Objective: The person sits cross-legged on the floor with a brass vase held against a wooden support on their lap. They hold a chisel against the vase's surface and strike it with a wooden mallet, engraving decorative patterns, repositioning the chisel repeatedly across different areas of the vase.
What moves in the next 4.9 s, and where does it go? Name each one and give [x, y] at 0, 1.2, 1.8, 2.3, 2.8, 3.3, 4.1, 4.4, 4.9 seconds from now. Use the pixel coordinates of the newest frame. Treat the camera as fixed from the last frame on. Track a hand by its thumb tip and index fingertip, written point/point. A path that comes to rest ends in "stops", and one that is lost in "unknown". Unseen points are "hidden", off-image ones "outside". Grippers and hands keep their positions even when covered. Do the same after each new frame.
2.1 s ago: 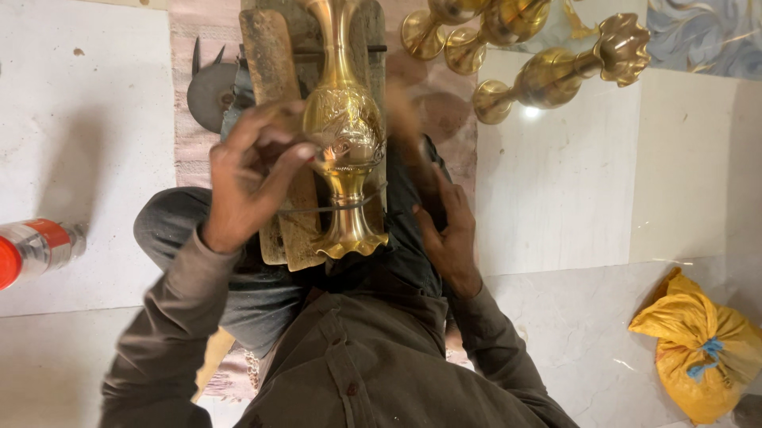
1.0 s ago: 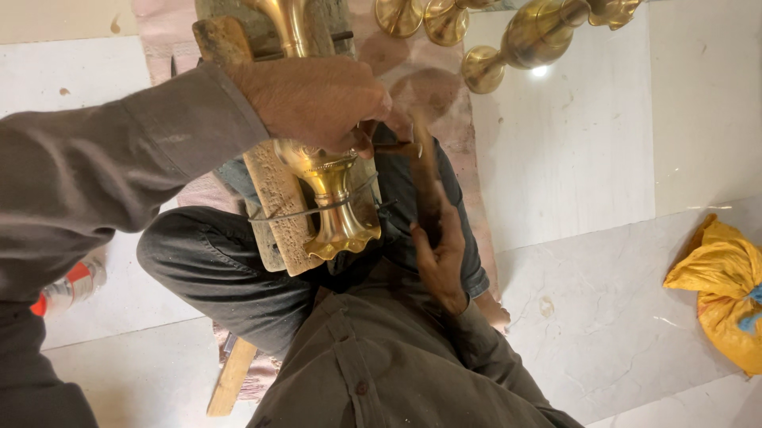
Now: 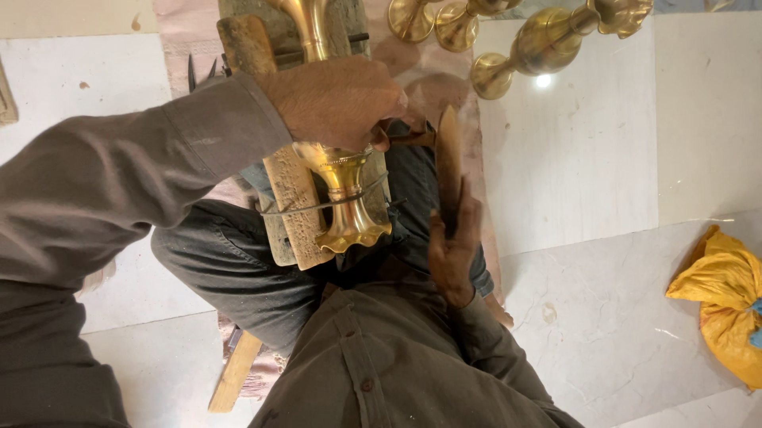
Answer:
small metal chisel: [402, 140] [404, 125] [405, 124] [406, 120] [403, 119] [403, 119] [398, 122] stops
flat wooden mallet stick: [449, 170] [493, 161] [457, 149] [472, 150] [484, 157] [505, 164] [473, 168] [477, 150] [486, 155]
left hand: [380, 144]/[420, 124] [383, 136]/[380, 111] [384, 134]/[378, 110] [386, 133]/[370, 113] [387, 137]/[386, 108] [386, 137]/[387, 108] [381, 139]/[373, 117] [381, 140]/[375, 118] [379, 139]/[380, 116]
right hand: [436, 214]/[463, 178] [457, 200]/[492, 166] [447, 204]/[472, 163] [459, 207]/[487, 166] [465, 203]/[493, 165] [473, 202]/[508, 166] [451, 207]/[473, 174] [464, 209]/[493, 168] [467, 204]/[497, 166]

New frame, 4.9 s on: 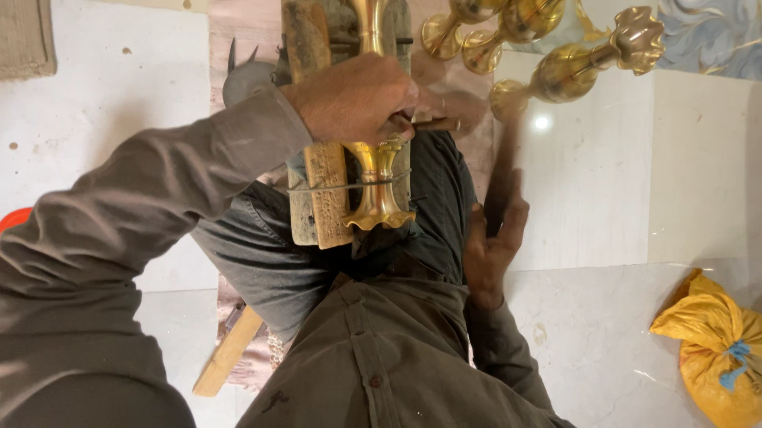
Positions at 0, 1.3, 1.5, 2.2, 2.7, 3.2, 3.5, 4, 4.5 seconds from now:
small metal chisel: [426, 126] [419, 141] [417, 143] [397, 113] [364, 115] [361, 119] [362, 117] [364, 115] [367, 113]
flat wooden mallet stick: [504, 166] [536, 187] [500, 189] [502, 193] [449, 120] [452, 91] [444, 107] [437, 94] [453, 72]
left hand: [408, 137]/[411, 116] [403, 144]/[435, 129] [402, 149]/[408, 129] [409, 122]/[425, 115] [383, 123]/[367, 96] [381, 128]/[365, 102] [375, 133]/[363, 117] [379, 129]/[366, 109] [389, 121]/[379, 84]
right hand: [479, 211]/[513, 177] [478, 213]/[527, 197] [469, 208]/[502, 191] [470, 214]/[493, 204] [478, 175]/[488, 135] [526, 127]/[507, 88] [524, 113]/[483, 101] [533, 107]/[487, 84] [546, 121]/[524, 82]

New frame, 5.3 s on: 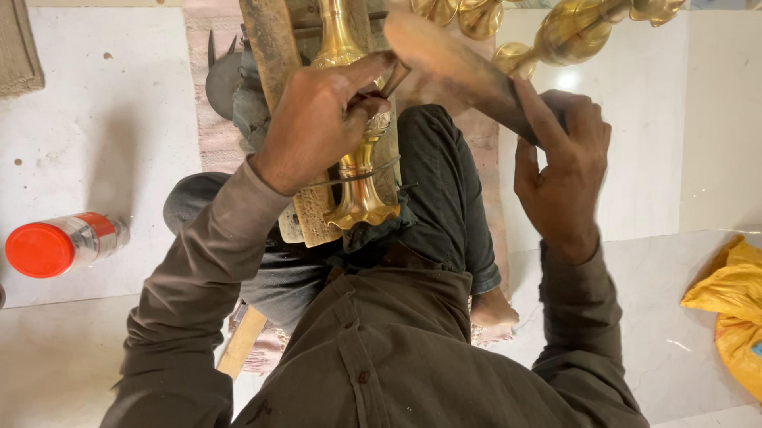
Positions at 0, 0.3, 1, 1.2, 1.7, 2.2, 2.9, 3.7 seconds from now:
small metal chisel: [391, 83] [400, 81] [411, 88] [412, 89] [401, 88] [386, 103] [381, 120] [416, 123]
flat wooden mallet stick: [464, 74] [502, 76] [503, 97] [480, 96] [504, 79] [519, 74] [438, 103] [437, 147]
left hand: [384, 102]/[393, 58] [388, 97]/[405, 47] [397, 103]/[395, 78] [393, 105]/[382, 85] [390, 104]/[410, 58] [385, 118]/[396, 76] [384, 125]/[395, 103] [379, 118]/[401, 106]
right hand: [528, 132]/[521, 77] [518, 144]/[538, 94] [497, 159]/[522, 103] [500, 159]/[512, 105] [508, 136]/[532, 80] [503, 128]/[534, 85] [500, 158]/[497, 118] [425, 201]/[449, 156]

